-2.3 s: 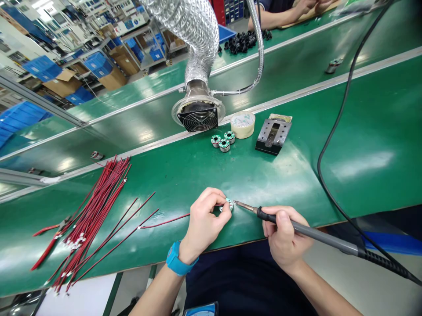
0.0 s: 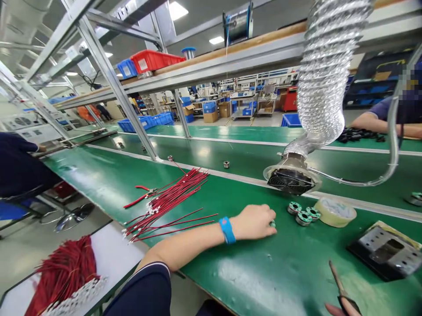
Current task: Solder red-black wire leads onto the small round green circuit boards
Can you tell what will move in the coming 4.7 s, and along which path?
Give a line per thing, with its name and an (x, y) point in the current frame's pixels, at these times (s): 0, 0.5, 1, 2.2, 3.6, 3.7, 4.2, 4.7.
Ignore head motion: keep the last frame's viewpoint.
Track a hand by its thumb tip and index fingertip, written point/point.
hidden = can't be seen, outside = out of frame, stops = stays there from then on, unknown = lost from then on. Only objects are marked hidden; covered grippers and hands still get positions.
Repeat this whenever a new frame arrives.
soldering iron: hidden (318, 309) (316, 307) outside outside outside outside outside
round green circuit board: (272, 225) (288, 270) (280, 273) (270, 271) (263, 270) (263, 270) (261, 268) (256, 261)
red-black wire lead: hidden (189, 224) (204, 223) (231, 255) (236, 256) stops
left hand: (276, 230)/(269, 221) (200, 210)/(200, 212) (241, 216)/(241, 219) (288, 265)/(284, 272) stops

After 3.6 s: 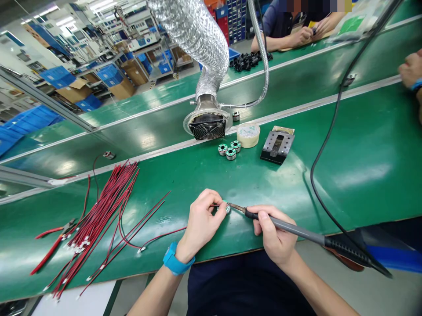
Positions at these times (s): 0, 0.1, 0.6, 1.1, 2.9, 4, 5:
soldering iron: (290, 228) (290, 230) (296, 230) (292, 232) (250, 201) (226, 206) (232, 212)
round green circuit board: (226, 209) (227, 208) (234, 204) (248, 210) (88, 124) stops
red-black wire lead: (177, 231) (177, 231) (179, 230) (179, 234) hidden (107, 143) (107, 143)
red-black wire lead: hidden hidden hidden hidden hidden (139, 228) (161, 223)
left hand: (224, 203)/(224, 210) (224, 202)/(224, 211) (223, 203)/(223, 210) (223, 202)/(223, 210) (190, 129)/(189, 127) (169, 191)/(173, 191) (203, 196)/(205, 202)
right hand: (259, 212)/(247, 212) (258, 213)/(247, 212) (267, 211)/(253, 209) (264, 210)/(253, 206) (241, 189)/(235, 182) (213, 203)/(207, 188) (214, 210)/(211, 188)

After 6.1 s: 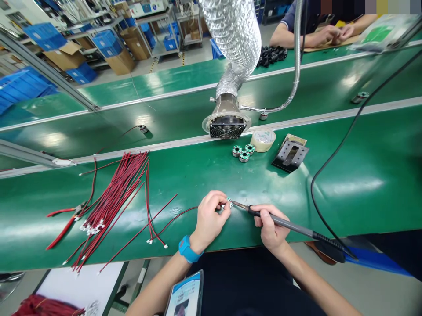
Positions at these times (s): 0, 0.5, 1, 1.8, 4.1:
soldering iron: (282, 222) (285, 221) (280, 218) (286, 219) (297, 111)
round green circuit board: (228, 205) (227, 205) (225, 207) (225, 206) (169, 124)
red-black wire lead: (186, 211) (185, 211) (183, 211) (183, 211) (142, 124)
left hand: (226, 203)/(227, 207) (226, 203)/(226, 208) (227, 203)/(227, 207) (227, 204)/(227, 207) (203, 129)/(205, 126)
right hand: (261, 209)/(251, 209) (266, 209)/(255, 208) (261, 207)/(250, 207) (267, 206)/(255, 205) (291, 106)/(288, 99)

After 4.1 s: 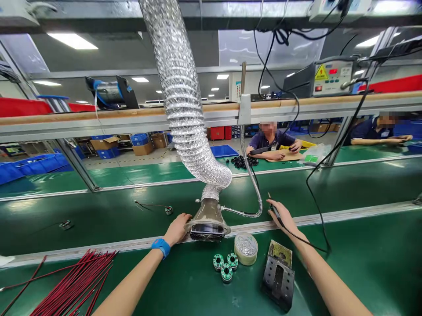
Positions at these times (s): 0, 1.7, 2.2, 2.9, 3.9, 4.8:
soldering iron: (277, 213) outside outside outside outside outside
red-black wire lead: hidden hidden hidden hidden (138, 313) outside
left hand: (190, 224)/(192, 220) (34, 304)/(30, 303) (41, 286)/(36, 279) (25, 303)/(18, 297) outside/(142, 315) (185, 313)/outside
right hand: (270, 208)/(266, 201) outside outside outside outside outside/(200, 300)

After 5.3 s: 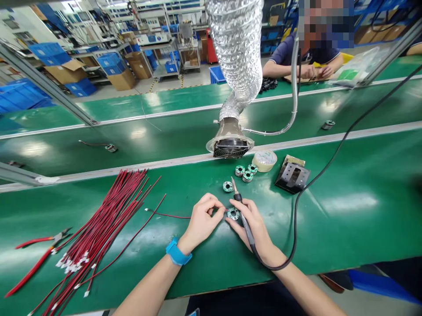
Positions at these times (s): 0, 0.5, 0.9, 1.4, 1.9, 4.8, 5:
soldering iron: (245, 223) (252, 228) (270, 238) (293, 246) (294, 245) (304, 217) (256, 244)
round green circuit board: (233, 213) (238, 217) (245, 218) (247, 216) (246, 215) (165, 157) (165, 157)
round green circuit board: (328, 125) (328, 125) (328, 125) (328, 125) (328, 125) (281, 214) (238, 242)
red-black wire lead: (183, 217) (187, 215) (203, 216) (208, 214) (206, 214) (144, 153) (144, 153)
red-black wire lead: hidden hidden hidden hidden hidden (127, 239) (146, 229)
left hand: (223, 208)/(225, 213) (224, 208)/(224, 215) (232, 215)/(232, 221) (233, 217)/(234, 222) (232, 217)/(232, 222) (162, 202)/(163, 205) (181, 198)/(183, 202)
right hand: (230, 218)/(230, 201) (234, 223)/(234, 204) (253, 223)/(249, 212) (271, 228)/(257, 230) (272, 228)/(259, 228) (268, 217)/(265, 194) (239, 234)/(230, 218)

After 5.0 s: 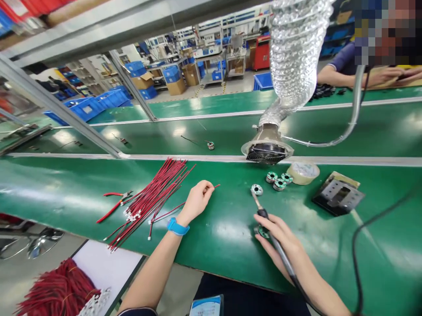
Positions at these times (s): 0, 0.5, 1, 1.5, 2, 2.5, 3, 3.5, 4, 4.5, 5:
soldering iron: (278, 248) (267, 238) (267, 234) (265, 233) (313, 267) (310, 268) (310, 264) (317, 264) (275, 218) (269, 212) (268, 215)
round green circuit board: (256, 190) (256, 190) (256, 190) (256, 190) (256, 190) (256, 190) (256, 190) (256, 190) (257, 189) (256, 196) (255, 203)
round green circuit board: (262, 232) (255, 224) (255, 219) (259, 216) (258, 217) (258, 216) (259, 215) (260, 215) (261, 217) (248, 221) (209, 147)
red-black wire lead: (181, 205) (200, 217) (204, 223) (208, 223) (210, 220) (211, 220) (211, 219) (212, 219) (212, 220) (201, 224) hidden
left hand: (211, 188)/(212, 192) (241, 213)/(242, 217) (245, 216)/(245, 222) (249, 218)/(250, 224) (250, 219)/(250, 224) (249, 219)/(250, 223) (249, 220)/(249, 224) (249, 221)/(249, 225) (249, 221)/(249, 225) (250, 229)/(246, 218) (214, 147)/(208, 148)
right hand: (261, 234)/(255, 216) (250, 230)/(251, 212) (250, 228)/(251, 209) (251, 226)/(250, 206) (289, 244)/(281, 236) (285, 243)/(275, 240) (286, 240)/(276, 236) (289, 241)/(279, 234) (264, 206)/(253, 195) (263, 205)/(249, 192) (259, 207)/(252, 193)

